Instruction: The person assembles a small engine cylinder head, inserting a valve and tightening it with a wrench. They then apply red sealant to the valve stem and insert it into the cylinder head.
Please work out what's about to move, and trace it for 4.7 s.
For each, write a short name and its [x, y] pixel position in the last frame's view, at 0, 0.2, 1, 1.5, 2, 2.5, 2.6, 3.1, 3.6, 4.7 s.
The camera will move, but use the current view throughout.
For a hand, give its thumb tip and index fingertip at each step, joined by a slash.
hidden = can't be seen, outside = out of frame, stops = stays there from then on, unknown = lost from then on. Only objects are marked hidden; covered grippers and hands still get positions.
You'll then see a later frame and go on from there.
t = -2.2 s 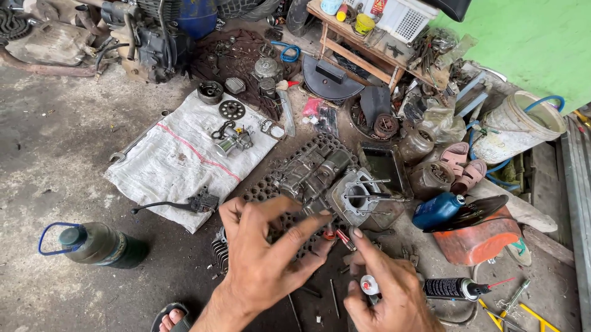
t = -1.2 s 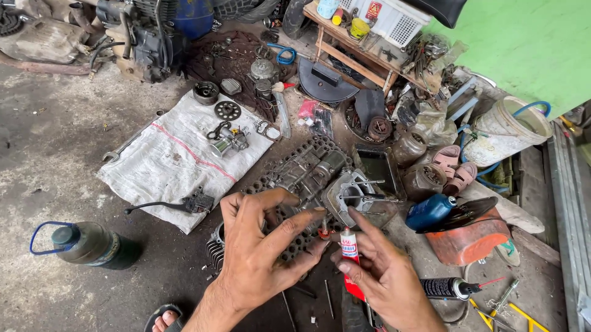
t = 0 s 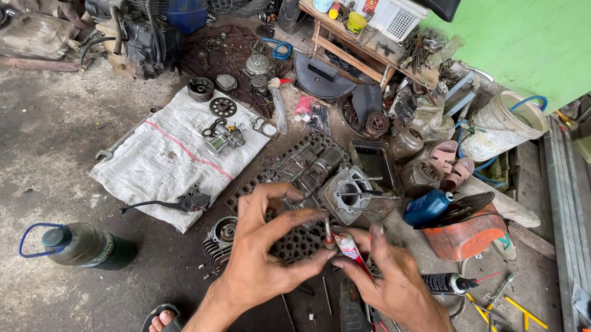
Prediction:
metal bolt with red sealant: [328, 233] [334, 246] [322, 238] [315, 218] [324, 219] [319, 254] [312, 275] hidden hidden [298, 219]
red and white sealant tube: [352, 253] [345, 243] [358, 234] [313, 265] [322, 250] [324, 297] [320, 298] [315, 309] [320, 314] [320, 238]
left hand: [332, 252]/[322, 214] [335, 270]/[331, 225] [323, 262]/[320, 215] [320, 228]/[312, 201] [325, 228]/[320, 204] [320, 265]/[314, 245] [319, 285]/[310, 268] [312, 324]/[301, 315] [311, 311]/[301, 309] [308, 227]/[292, 214]
right hand: [340, 266]/[375, 225] [340, 255]/[352, 245] [347, 247]/[347, 204] [308, 271]/[309, 240] [316, 255]/[319, 232] [326, 302]/[322, 295] [322, 305]/[320, 298] [321, 312]/[318, 308] [322, 319]/[318, 313] [317, 239]/[320, 219]

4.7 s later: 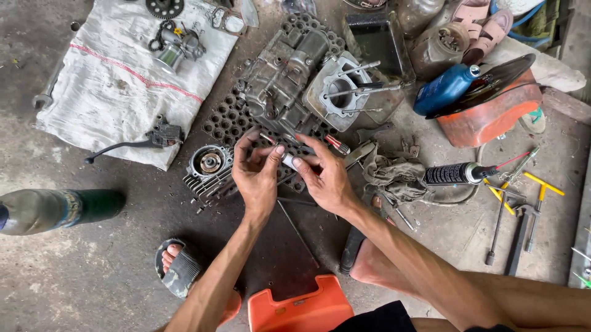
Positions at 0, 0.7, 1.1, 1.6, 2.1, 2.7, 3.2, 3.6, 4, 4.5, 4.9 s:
metal bolt with red sealant: [269, 139] [271, 142] [302, 147] [308, 129] [338, 141] [329, 116] [208, 67] [160, 87] [196, 151] [199, 159] [198, 160]
red and white sealant tube: [291, 162] [295, 160] [310, 166] [313, 150] [328, 167] [370, 160] [396, 156] stops
small white tube cap: hidden hidden [325, 173] [332, 156] [361, 168] hidden hidden hidden hidden hidden hidden
left hand: [282, 147]/[260, 134] [288, 150]/[261, 140] [318, 156]/[292, 138] [319, 144]/[295, 120] [349, 156]/[330, 131] [331, 124]/[322, 93] [220, 78]/[168, 37] [177, 99]/[136, 75] [203, 164]/[189, 143] [202, 167]/[192, 150] [201, 168]/[188, 153]
right hand: [295, 161]/[296, 135] [309, 169]/[317, 143] [322, 185]/[339, 152] [351, 183]/[383, 137] [358, 186]/[390, 141] [379, 157]/[384, 133] [270, 74]/[246, 75] [217, 93]/[204, 82] [237, 167]/[220, 140] [228, 176]/[204, 153] [238, 166]/[217, 147]

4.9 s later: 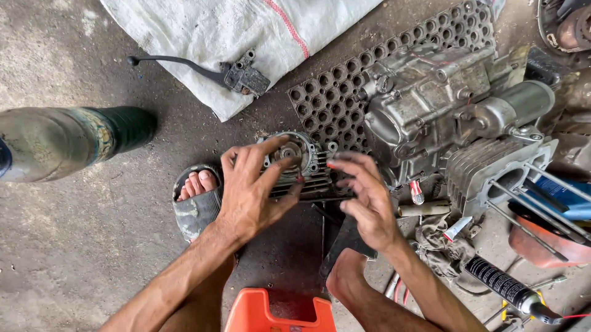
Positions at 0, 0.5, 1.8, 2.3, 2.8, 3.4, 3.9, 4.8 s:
left hand: [294, 182]/[294, 161] [290, 180]/[284, 158] [291, 179]/[284, 158] [290, 179]/[283, 158] [290, 179]/[284, 158] [290, 179]/[283, 158] [291, 179]/[283, 158] [291, 178]/[292, 160]
right hand: [343, 207]/[327, 165] [333, 200]/[312, 162] [339, 187]/[312, 163] [335, 190]/[315, 166] [335, 186]/[317, 170] [329, 195]/[312, 169] [330, 190]/[312, 168] [327, 205]/[297, 170]

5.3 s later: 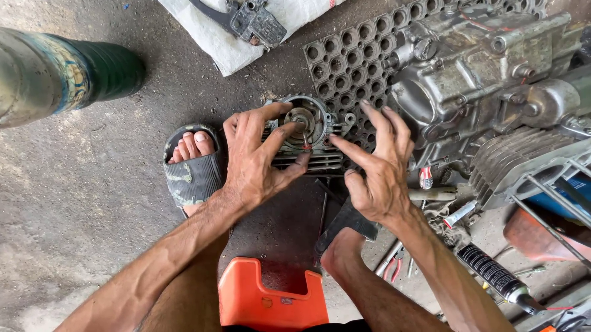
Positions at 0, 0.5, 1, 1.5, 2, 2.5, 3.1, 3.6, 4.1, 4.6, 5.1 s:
metal bolt with red sealant: [306, 142] [305, 142] [305, 141] [306, 141] [306, 142] [325, 159] [327, 162] [331, 162] [334, 159] [326, 155] [311, 139]
left hand: [303, 151]/[300, 129] [303, 150]/[300, 128] [303, 151]/[300, 128] [303, 150]/[300, 128] [304, 150]/[300, 128] [324, 170]/[325, 148] [328, 170]/[326, 147] [332, 171]/[328, 145] [334, 170]/[333, 143] [328, 156]/[327, 135] [313, 147]/[304, 123]
right hand: [352, 176]/[332, 140] [348, 174]/[330, 145] [349, 169]/[334, 146] [350, 170]/[334, 142] [346, 170]/[327, 144] [367, 180]/[328, 146] [374, 181]/[327, 152] [385, 174]/[342, 151] [383, 187]/[335, 155] [377, 195]/[336, 162] [342, 176]/[330, 137]

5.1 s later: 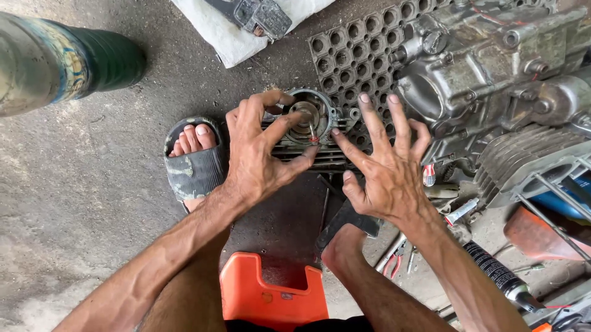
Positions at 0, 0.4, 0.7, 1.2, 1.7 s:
metal bolt with red sealant: [313, 134] [315, 135] [317, 138] [336, 140] [342, 145]
left hand: [315, 141]/[306, 117] [316, 143]/[307, 118] [320, 145]/[310, 121] [340, 146]/[323, 122] [344, 150]/[328, 126]
right hand: [344, 171]/[332, 132] [350, 168]/[327, 139] [359, 165]/[333, 144] [348, 156]/[358, 124] [353, 154]/[356, 126]

